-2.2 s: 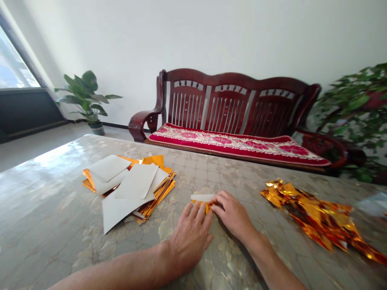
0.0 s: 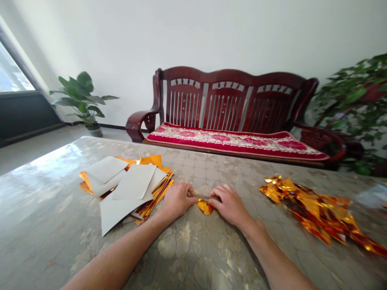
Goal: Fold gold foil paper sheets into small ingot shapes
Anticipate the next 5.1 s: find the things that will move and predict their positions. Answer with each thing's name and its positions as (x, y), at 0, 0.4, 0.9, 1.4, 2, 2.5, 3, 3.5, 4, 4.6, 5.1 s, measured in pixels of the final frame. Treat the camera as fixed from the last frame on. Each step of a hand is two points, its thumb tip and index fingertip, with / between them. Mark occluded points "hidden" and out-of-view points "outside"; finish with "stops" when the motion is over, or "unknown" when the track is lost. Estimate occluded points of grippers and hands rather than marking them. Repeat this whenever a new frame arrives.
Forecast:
gold foil paper sheet: (204, 204) (203, 206) (204, 206) (206, 206) (207, 206) (207, 206) (208, 207) (207, 206) (207, 207) (207, 208) (207, 212)
left hand: (196, 198)/(192, 197) (191, 196)/(193, 198) (193, 197)/(191, 202) (193, 205)/(192, 206) (197, 202)/(193, 203) (200, 201)/(203, 201) (202, 210)/(203, 207) (200, 220)/(206, 211) (203, 234)/(208, 218) (201, 207)/(200, 198) (202, 209)/(198, 207)
right hand: (209, 199)/(211, 200) (204, 201)/(208, 202) (206, 200)/(209, 202) (211, 202)/(208, 202) (216, 201)/(212, 201) (214, 200)/(213, 203) (217, 203)/(212, 205) (214, 205)/(214, 208) (215, 208)/(214, 208) (214, 206)/(218, 205) (214, 211)/(217, 210)

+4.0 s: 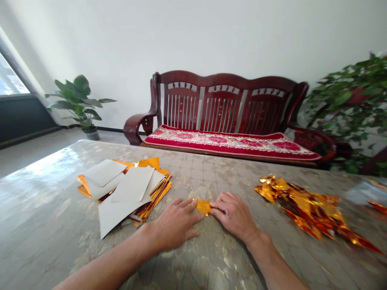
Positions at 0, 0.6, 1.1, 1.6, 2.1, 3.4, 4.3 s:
gold foil paper sheet: (204, 207) (204, 208) (204, 212) (203, 202) (195, 211) (202, 203) (203, 202)
left hand: (200, 233)/(205, 217) (198, 208)/(198, 199) (200, 209)/(195, 208) (198, 199)/(199, 199) (201, 194)/(199, 200) (201, 198)/(202, 203) (203, 202)/(194, 211)
right hand: (212, 207)/(211, 207) (211, 206)/(215, 205) (211, 210)/(214, 210) (210, 204)/(214, 208) (202, 209)/(206, 217) (211, 195)/(209, 194) (207, 199)/(208, 204)

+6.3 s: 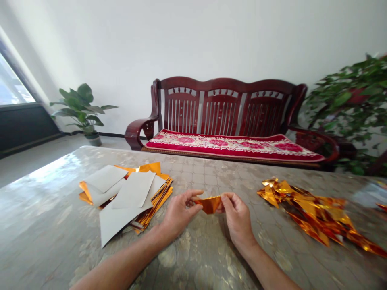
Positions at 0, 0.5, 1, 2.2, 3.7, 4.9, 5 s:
gold foil paper sheet: (210, 205) (204, 203) (204, 202) (205, 204) (205, 206) stops
left hand: (201, 206)/(203, 193) (195, 198)/(198, 195) (197, 197)/(200, 193) (194, 198)/(201, 199) (198, 205)/(204, 203) (192, 203)/(194, 205) (191, 202)/(193, 205)
right hand: (222, 193)/(220, 198) (213, 198)/(218, 201) (215, 197)/(219, 202) (214, 198)/(218, 203) (213, 198)/(216, 202) (214, 205)/(213, 207) (214, 204)/(213, 208)

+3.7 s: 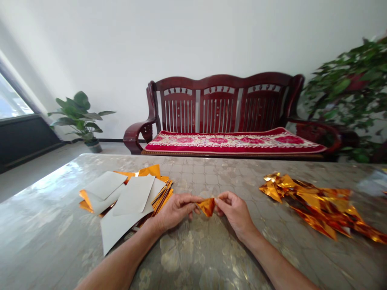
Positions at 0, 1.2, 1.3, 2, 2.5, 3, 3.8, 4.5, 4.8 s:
left hand: (198, 206)/(205, 204) (193, 204)/(195, 206) (193, 204)/(195, 206) (194, 206)/(198, 209) (196, 211)/(198, 212) (194, 208)/(198, 212) (193, 207)/(197, 209) (192, 206)/(194, 212) (195, 210)/(199, 214)
right hand: (214, 198)/(218, 201) (215, 205)/(215, 207) (215, 204)/(215, 208) (216, 210)/(211, 210) (215, 212)/(210, 213) (215, 211)/(207, 211) (217, 209)/(209, 211) (214, 215)/(209, 215) (216, 212)/(211, 215)

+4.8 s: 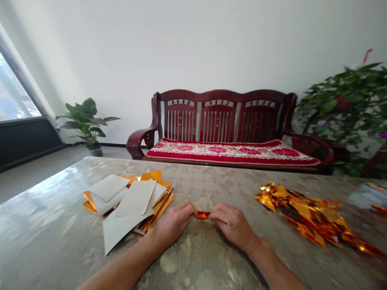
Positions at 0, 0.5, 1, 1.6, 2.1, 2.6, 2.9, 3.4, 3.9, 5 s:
left hand: (194, 214)/(197, 218) (195, 217)/(198, 222) (197, 217)/(201, 219) (197, 218)/(201, 221) (197, 218)/(201, 222) (197, 220)/(199, 226) (197, 217)/(200, 219) (196, 215)/(200, 218) (196, 218)/(196, 222) (197, 227)/(201, 228)
right hand: (213, 217)/(208, 220) (212, 217)/(205, 220) (209, 220)/(202, 220) (208, 220)/(201, 220) (207, 221)/(200, 220) (206, 222)/(199, 222) (207, 218)/(201, 218) (208, 216)/(201, 204) (206, 218)/(197, 213) (208, 221)/(197, 223)

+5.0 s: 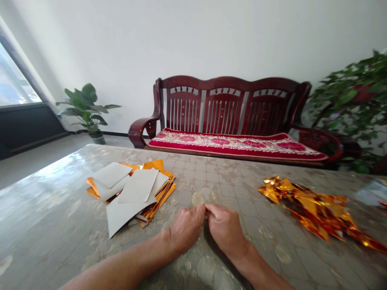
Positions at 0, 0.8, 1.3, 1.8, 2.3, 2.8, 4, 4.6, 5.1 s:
gold foil paper sheet: (206, 212) (203, 201) (203, 204) (203, 204) (204, 206) (205, 207) (204, 205) stops
left hand: (199, 216)/(203, 217) (195, 200)/(198, 201) (196, 202)/(200, 207) (195, 202)/(199, 207) (198, 204)/(201, 210) (199, 205)/(201, 212) (200, 205)/(207, 204) (197, 203)/(204, 205) (196, 204)/(199, 203)
right hand: (211, 211)/(200, 212) (211, 204)/(206, 197) (209, 206)/(203, 203) (211, 205)/(206, 201) (210, 205)/(209, 207) (208, 204)/(205, 205) (211, 205)/(203, 204) stops

